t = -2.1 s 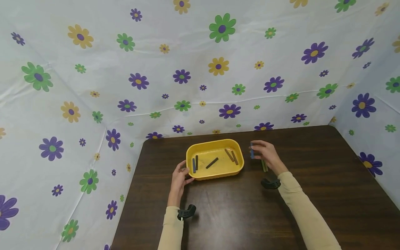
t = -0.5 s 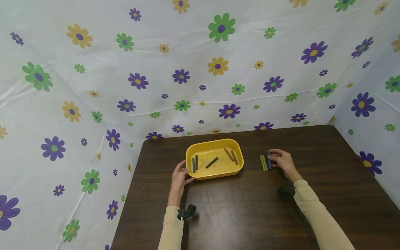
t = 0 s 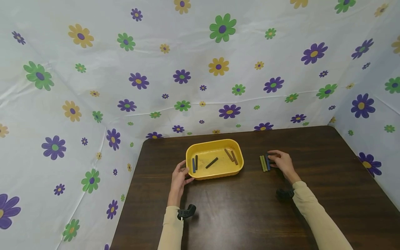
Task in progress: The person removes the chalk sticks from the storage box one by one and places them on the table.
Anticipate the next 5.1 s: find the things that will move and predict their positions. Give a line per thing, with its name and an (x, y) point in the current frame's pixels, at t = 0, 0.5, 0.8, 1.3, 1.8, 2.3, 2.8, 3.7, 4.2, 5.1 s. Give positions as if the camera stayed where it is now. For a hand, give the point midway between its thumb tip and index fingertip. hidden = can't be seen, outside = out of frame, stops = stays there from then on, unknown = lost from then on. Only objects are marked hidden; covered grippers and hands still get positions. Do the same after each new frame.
right hand: (270, 155) (272, 152) (269, 146) (253, 140) (242, 137) (230, 141) (219, 147) (201, 156) (195, 159) (192, 159)

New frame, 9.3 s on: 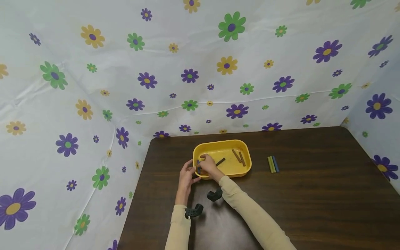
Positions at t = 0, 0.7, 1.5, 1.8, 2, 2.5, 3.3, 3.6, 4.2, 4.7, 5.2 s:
blue chalk stick: (199, 166) (202, 160) (224, 144) (235, 143) (240, 145) (255, 148) (271, 153) (276, 155) (285, 161) (284, 162) (281, 163)
right hand: (198, 162) (202, 156) (224, 139) (237, 139) (242, 140) (256, 144) (273, 147) (278, 150) (287, 156) (285, 157) (281, 156)

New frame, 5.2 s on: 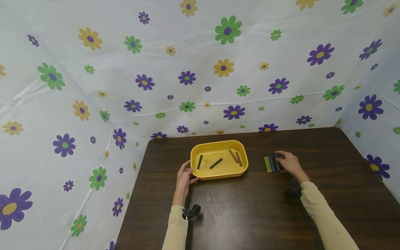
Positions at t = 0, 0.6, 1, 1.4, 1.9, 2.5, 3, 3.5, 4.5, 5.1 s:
right hand: (277, 156) (277, 158) (276, 153) (267, 151) (250, 152) (229, 156) (224, 157) (216, 158) (212, 160) (212, 157)

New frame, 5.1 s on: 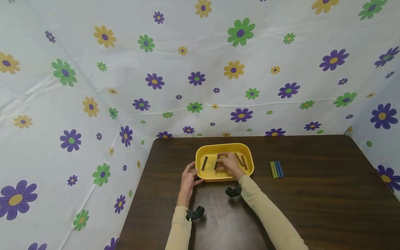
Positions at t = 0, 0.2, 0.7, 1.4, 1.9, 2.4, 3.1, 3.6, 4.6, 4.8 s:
black chalk stick: (217, 163) (219, 161) (223, 158) (233, 153) (244, 153) (256, 153) (270, 156) (280, 161) (285, 167) (284, 168)
right hand: (217, 159) (220, 157) (224, 153) (234, 148) (245, 146) (259, 147) (274, 151) (284, 156) (289, 162) (289, 162)

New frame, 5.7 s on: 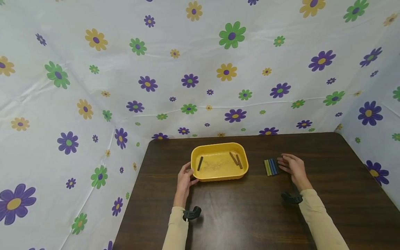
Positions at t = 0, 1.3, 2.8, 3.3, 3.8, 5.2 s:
right hand: (285, 156) (272, 146) (238, 145) (234, 148) (230, 151) (208, 160)

